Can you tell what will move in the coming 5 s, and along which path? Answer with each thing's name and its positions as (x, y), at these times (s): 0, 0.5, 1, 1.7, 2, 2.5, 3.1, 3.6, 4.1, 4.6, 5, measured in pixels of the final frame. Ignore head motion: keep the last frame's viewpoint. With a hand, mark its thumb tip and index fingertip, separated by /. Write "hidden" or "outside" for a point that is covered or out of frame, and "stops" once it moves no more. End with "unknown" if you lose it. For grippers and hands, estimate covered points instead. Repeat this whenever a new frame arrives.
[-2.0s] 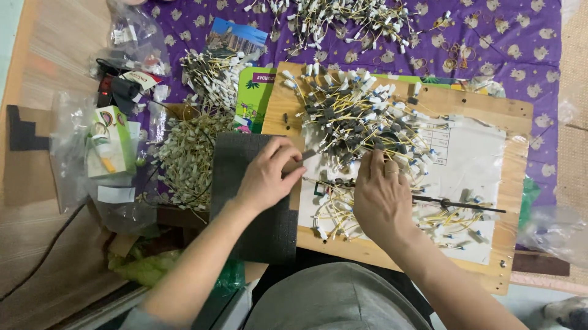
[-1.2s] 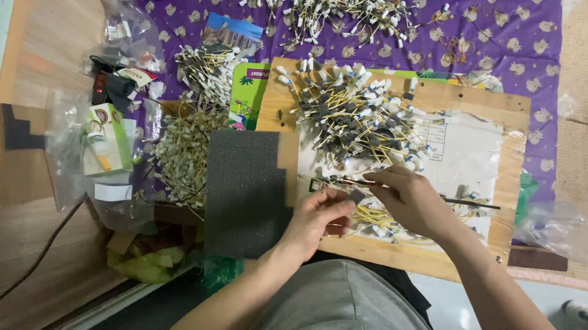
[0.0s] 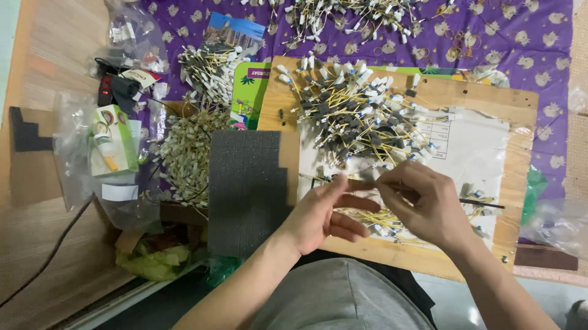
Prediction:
small gray foam strip: (367, 176) (364, 189) (360, 190) hidden hidden hidden hidden hidden hidden hidden hidden
small gray foam strip: hidden hidden hidden (274, 142) (274, 142) (274, 142) (268, 135) (293, 144) (341, 186) (355, 184) (360, 181)
yellow wire with white connectors: hidden hidden hidden hidden hidden hidden (347, 198) (366, 181) stops
left hand: (344, 172)/(371, 188) (364, 204)/(360, 167) (343, 166)/(358, 154) (361, 204)/(383, 171) (272, 145)/(282, 131) (267, 154)/(280, 138) (271, 151)/(262, 139) (294, 156)/(284, 152) (342, 202)/(332, 202) (354, 193)/(346, 197) (359, 185)/(350, 196)
right hand: (378, 191)/(377, 183) (379, 195)/(376, 194) (371, 197)/(370, 201) (369, 191)/(375, 205) (386, 155)/(392, 125) (339, 199)/(340, 188) (347, 212)/(346, 207) (375, 187)/(371, 183) (369, 188)/(367, 179) (371, 189)/(365, 182) (372, 187)/(369, 180)

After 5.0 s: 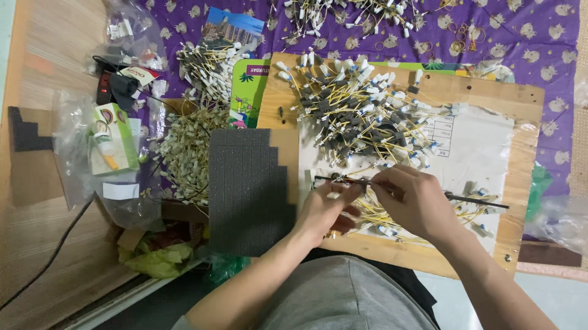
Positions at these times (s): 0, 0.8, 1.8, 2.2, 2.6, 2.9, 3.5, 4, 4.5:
small gray foam strip: (362, 184) (357, 191) (351, 200) (348, 200) (351, 202) hidden hidden hidden hidden
yellow wire with white connectors: (367, 182) (363, 193) (359, 203) (356, 200) (358, 203) hidden hidden hidden hidden
small gray foam strip: hidden hidden hidden hidden (261, 140) (261, 140) (261, 140) (254, 145) (282, 153)
yellow wire with white connectors: hidden hidden hidden hidden hidden hidden hidden (378, 199) (359, 180)
left hand: (361, 187)/(352, 197) (358, 202)/(359, 168) (358, 216)/(350, 149) (350, 202)/(350, 158) (347, 202)/(347, 159) (285, 152)/(297, 139) (261, 151)/(268, 135) (264, 152)/(255, 140) (291, 159)/(277, 155)
right hand: (375, 188)/(371, 181) (375, 201)/(371, 196) (366, 206)/(368, 206) (359, 211)/(362, 213) (365, 202)/(368, 210) (384, 154)/(389, 128) (374, 203)/(368, 202) (388, 204)/(382, 202) (369, 181)/(357, 178)

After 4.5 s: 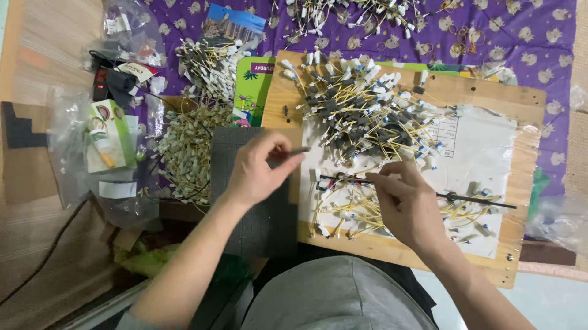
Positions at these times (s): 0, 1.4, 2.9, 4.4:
small gray foam strip: (298, 151) (370, 184) (365, 186) hidden
yellow wire with white connectors: (369, 180) (370, 180) (363, 191) hidden
left hand: (301, 158)/(287, 154) (371, 189)/(360, 196) (348, 172)/(361, 166) (254, 156)/(263, 134)
right hand: (379, 182)/(367, 178) (379, 190)/(372, 180) (382, 196)/(371, 198) (363, 205)/(362, 200)

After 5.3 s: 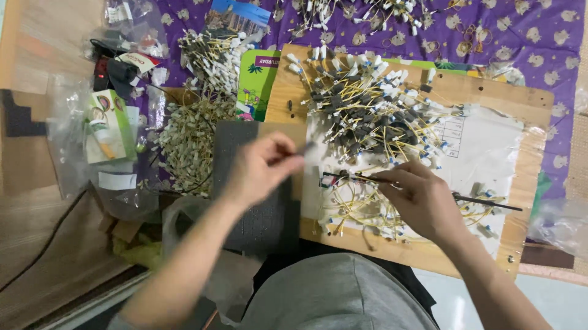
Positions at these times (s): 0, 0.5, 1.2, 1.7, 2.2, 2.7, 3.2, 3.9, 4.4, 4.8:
small gray foam strip: (306, 149) (374, 189) (378, 184) (388, 193) (381, 187) (391, 198) hidden hidden hidden hidden
yellow wire with white connectors: (377, 180) (380, 181) (384, 183) (390, 188) (380, 192) (391, 198) hidden hidden hidden hidden
small gray foam strip: hidden hidden hidden hidden hidden (291, 150) (283, 154) (277, 157) (314, 161) (374, 188)
yellow wire with white connectors: hidden hidden hidden hidden hidden hidden hidden (359, 203) (379, 179) (377, 180)
left hand: (304, 163)/(293, 151) (374, 197)/(368, 194) (376, 193)/(369, 208) (386, 198)/(394, 180) (366, 167)/(376, 160) (392, 213)/(402, 156) (286, 148)/(298, 125) (276, 169)/(280, 153) (313, 170)/(301, 164) (367, 196)/(363, 192)
right hand: (383, 187)/(379, 177) (387, 188)/(381, 179) (389, 188)/(387, 181) (396, 195)/(395, 193) (396, 196)/(389, 197) (398, 201)/(397, 217) (393, 147)/(408, 114) (355, 215)/(349, 208) (386, 187)/(381, 176) (391, 191)/(381, 181)

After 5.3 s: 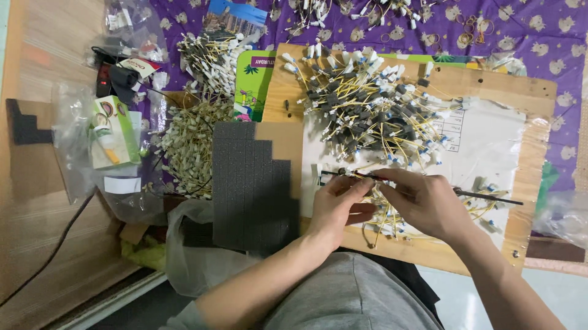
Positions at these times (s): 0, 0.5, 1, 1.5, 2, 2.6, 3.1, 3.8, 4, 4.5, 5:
small gray foam strip: (371, 182) (372, 177) (373, 191) (371, 189) (374, 208) hidden hidden hidden hidden hidden hidden
yellow wire with white connectors: (375, 178) (376, 190) (377, 191) (375, 196) (374, 208) hidden hidden hidden hidden hidden hidden
small gray foam strip: hidden hidden hidden hidden (266, 153) (266, 153) (259, 156) (355, 193) (370, 188) (371, 181) (372, 164)
yellow wire with white connectors: hidden hidden hidden hidden hidden hidden (377, 215) (374, 178) stops
left hand: (372, 180)/(363, 182) (346, 165)/(388, 177) (379, 203)/(380, 165) (360, 186)/(374, 151) (377, 224)/(391, 174) (265, 169)/(275, 147) (265, 166)/(257, 154) (352, 201)/(350, 192) (365, 197)/(363, 189) (368, 186)/(362, 183) (341, 161)/(376, 178)
right hand: (385, 188)/(376, 180) (396, 197)/(391, 198) (388, 198)/(383, 197) (387, 202)/(381, 199) (390, 210)/(401, 224) (393, 168)/(386, 163) (376, 224)/(373, 220) (381, 183)/(376, 174) (381, 184)/(376, 174) (383, 188)/(379, 176) (384, 185)/(385, 181)

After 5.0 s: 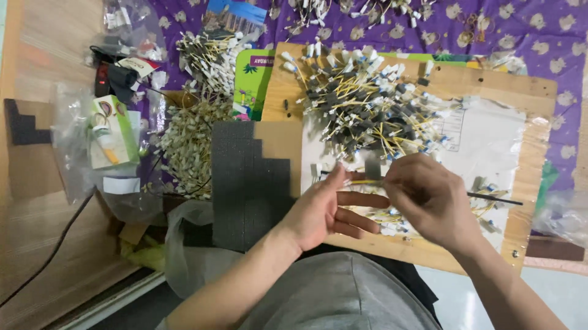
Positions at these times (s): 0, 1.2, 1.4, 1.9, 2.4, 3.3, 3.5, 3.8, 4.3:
small gray foam strip: (372, 167) (352, 197) hidden hidden hidden hidden hidden hidden hidden
yellow wire with white connectors: (375, 182) (358, 199) (349, 167) hidden hidden hidden hidden hidden hidden
small gray foam strip: hidden (258, 150) (258, 150) (258, 150) (252, 154) (360, 191) (363, 185) stops
left hand: (340, 163)/(376, 179) (359, 204)/(380, 173) (336, 154)/(341, 131) (267, 178)/(277, 149) (253, 164)/(257, 147) (359, 200)/(356, 194) (363, 194)/(359, 192) stops
right hand: (384, 187)/(385, 182) (359, 197)/(361, 204) (364, 203)/(345, 194) (373, 228)/(375, 195) (369, 185)/(364, 181) (378, 186)/(376, 178) stops

